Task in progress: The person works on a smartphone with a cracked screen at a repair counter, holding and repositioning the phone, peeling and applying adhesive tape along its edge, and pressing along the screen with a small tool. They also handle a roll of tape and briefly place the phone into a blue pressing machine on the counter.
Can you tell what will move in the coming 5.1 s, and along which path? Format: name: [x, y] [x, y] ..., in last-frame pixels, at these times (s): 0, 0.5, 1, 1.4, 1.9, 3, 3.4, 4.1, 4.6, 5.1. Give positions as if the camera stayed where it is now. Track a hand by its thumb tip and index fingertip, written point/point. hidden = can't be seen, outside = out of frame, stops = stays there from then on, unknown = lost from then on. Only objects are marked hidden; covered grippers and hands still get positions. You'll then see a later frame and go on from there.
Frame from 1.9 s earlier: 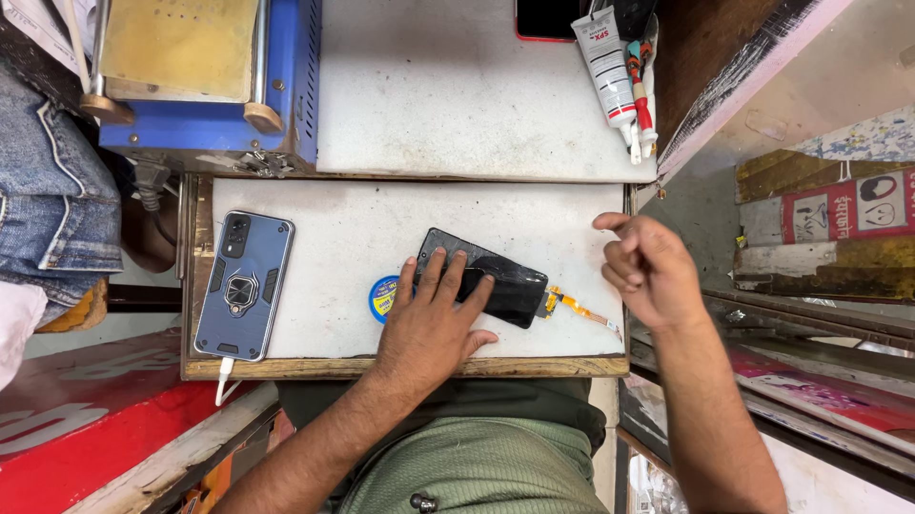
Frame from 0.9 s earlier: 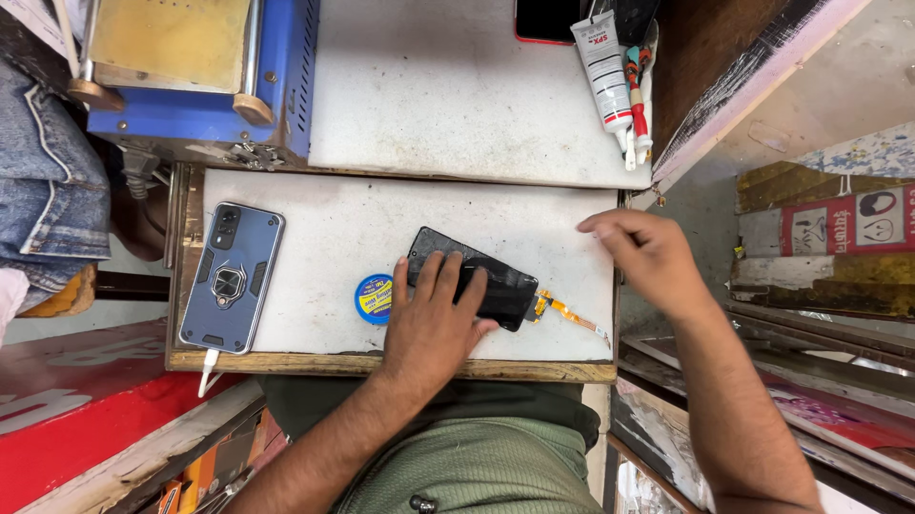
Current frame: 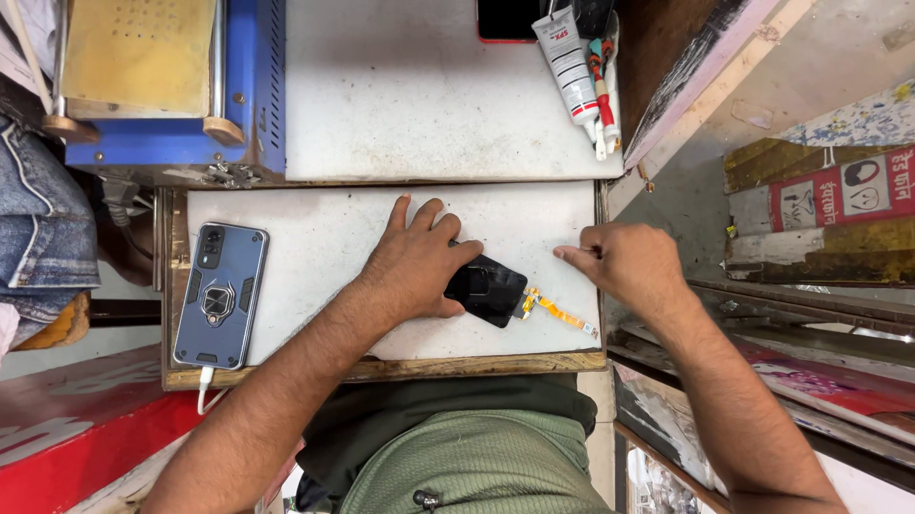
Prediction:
cracked black phone screen with orange flex cable: [465, 278] [471, 280] [472, 282] [472, 274] [471, 272] [450, 259] [446, 260] [456, 247] [462, 255] [455, 256]
small round blue spool with yellow label: hidden hidden hidden hidden [413, 282] [397, 304] [386, 333] [363, 483] [344, 324] [333, 310]
left hand: [455, 316]/[476, 248] [461, 317]/[481, 248] [464, 316]/[483, 248] [464, 311]/[481, 237] [439, 303]/[431, 263] [423, 314]/[407, 295] [404, 343]/[383, 320] [378, 496]/[369, 461] [369, 335]/[352, 297] [474, 322]/[461, 276]
right hand: [558, 257]/[588, 256] [617, 274]/[647, 279] [660, 309]/[690, 320] [717, 281]/[691, 284] [579, 281]/[601, 238] [454, 297]/[471, 236] [451, 301]/[472, 240] [455, 285]/[479, 224] [534, 264]/[539, 229] [534, 298]/[549, 269]

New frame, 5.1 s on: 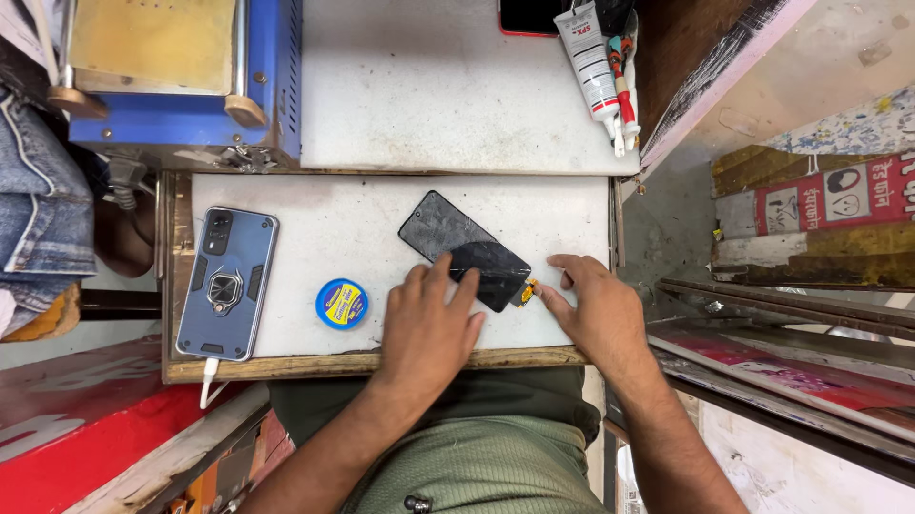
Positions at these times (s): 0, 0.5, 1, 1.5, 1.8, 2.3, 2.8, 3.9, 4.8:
cracked black phone screen with orange flex cable: [465, 250] [460, 239] [460, 236] [460, 238] [463, 247] [456, 261] [467, 257] [478, 264] [482, 274]
left hand: [483, 317]/[470, 270] [492, 309]/[510, 282] [475, 315]/[500, 288] [497, 322]/[518, 306] [495, 340]/[508, 334] [440, 350]/[451, 338] [466, 319]/[446, 275] [461, 322]/[445, 284] [461, 326]/[442, 289]
right hand: [542, 293]/[556, 265] [614, 270]/[615, 263] [590, 290]/[599, 282] [705, 260]/[699, 269] [759, 247]/[740, 260] [572, 321]/[585, 314] [586, 293]/[621, 310] [691, 189]/[726, 226] [847, 177]/[870, 186]

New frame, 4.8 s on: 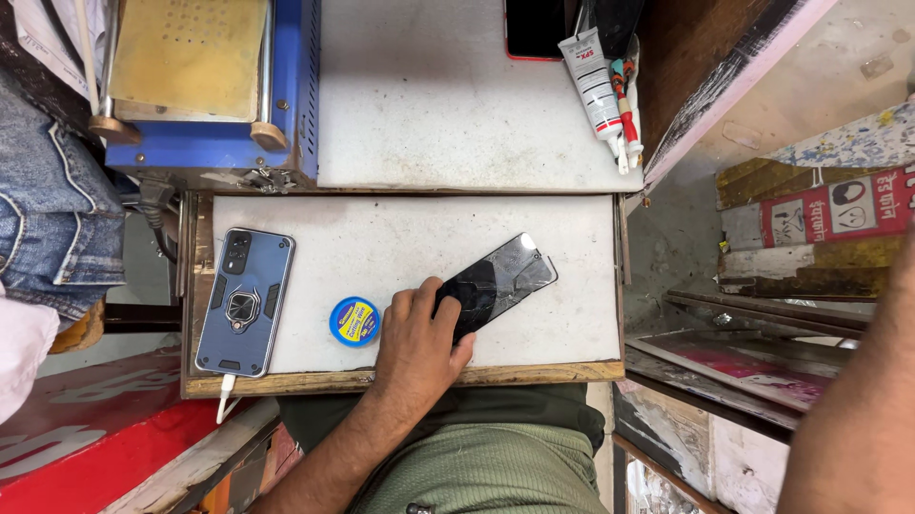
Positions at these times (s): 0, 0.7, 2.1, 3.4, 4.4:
cracked black phone screen with orange flex cable: [490, 288] [489, 286] [461, 283] stops
left hand: [470, 340]/[451, 303] [468, 339]/[450, 306] [442, 330]/[431, 291] [442, 330]/[434, 278] [441, 326]/[431, 277]
right hand: [851, 192]/[874, 200] [581, 293]/[582, 244] [506, 303]/[508, 284] [507, 290]/[505, 279] [513, 312]/[513, 297]

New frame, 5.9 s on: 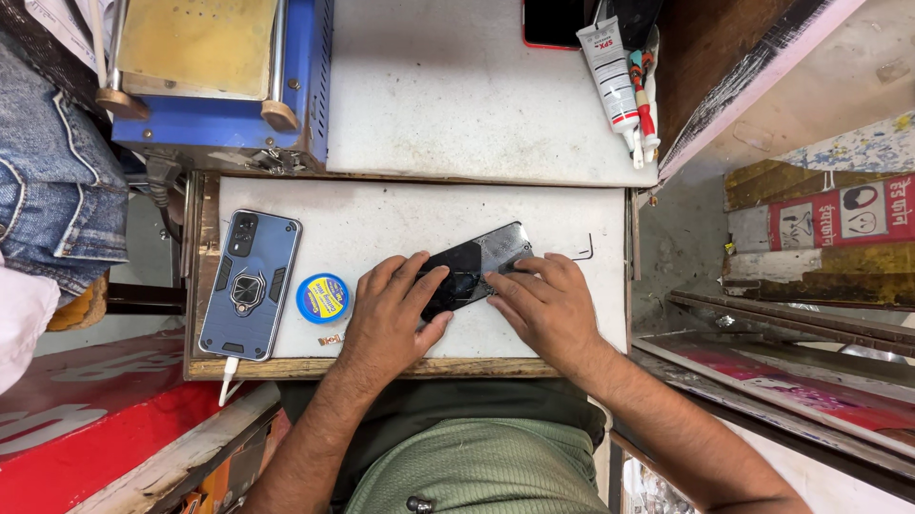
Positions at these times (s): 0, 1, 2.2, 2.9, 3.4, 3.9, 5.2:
left hand: [448, 320]/[442, 270] [448, 321]/[442, 272] [448, 320]/[442, 271] [448, 318]/[440, 270] [446, 319]/[439, 270] [430, 321]/[430, 281] [490, 376]/[488, 353]
right hand: [493, 303]/[491, 278] [517, 292]/[513, 285] [499, 297]/[501, 281] [592, 249]/[595, 240] [585, 254]/[575, 245] [523, 269]/[501, 221] [513, 283]/[498, 233]

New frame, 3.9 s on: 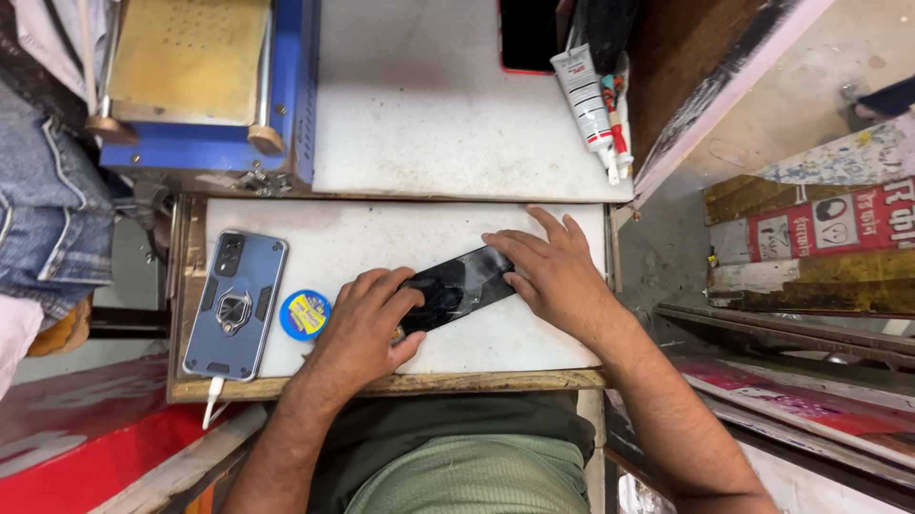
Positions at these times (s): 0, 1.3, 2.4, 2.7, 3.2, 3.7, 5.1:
left hand: [418, 338]/[417, 298] [479, 393]/[477, 369] [451, 287]/[447, 279] [450, 285]/[447, 274] [457, 265]/[448, 261] [531, 259]/[542, 257] [433, 326]/[430, 242]
right hand: [509, 284]/[486, 238] [500, 298]/[483, 250] [466, 340]/[475, 263] [466, 340]/[476, 264] [469, 347]/[468, 302] [459, 375]/[455, 353] [472, 280]/[467, 268]

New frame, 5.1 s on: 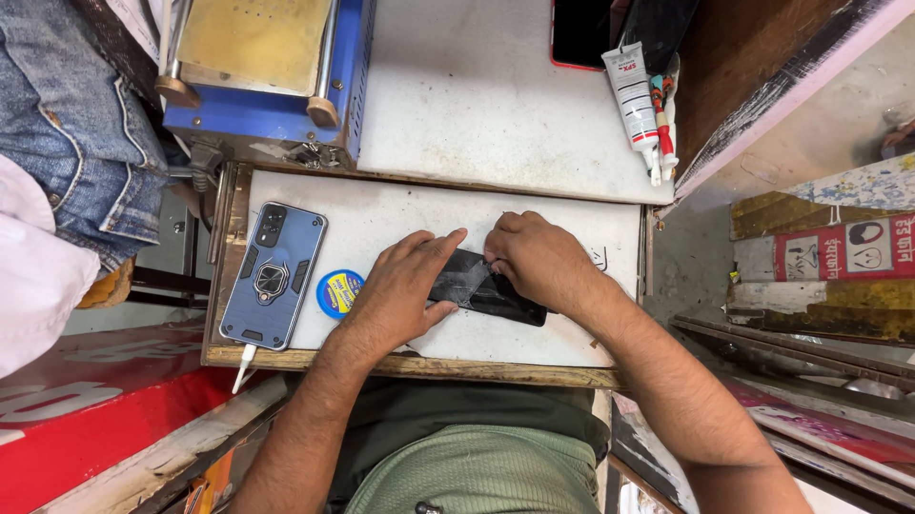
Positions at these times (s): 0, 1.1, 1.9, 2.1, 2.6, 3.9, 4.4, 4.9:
cracked black phone screen with orange flex cable: [482, 286] [484, 286] [486, 285] [485, 284] [484, 285] [469, 383] [421, 69] [252, 11]
left hand: [455, 312]/[460, 229] [456, 312]/[461, 239] [443, 310]/[444, 253] [422, 294]/[417, 262] [480, 291]/[489, 277] [471, 369]/[501, 349] [408, 166]/[409, 89] [310, 37]/outside
right hand: [497, 271]/[494, 258] [545, 254]/[547, 245] [615, 254]/[614, 245] [617, 256]/[613, 245] [541, 306]/[539, 291] [530, 349]/[514, 346] [605, 238]/[638, 207] [602, 271]/[613, 238]

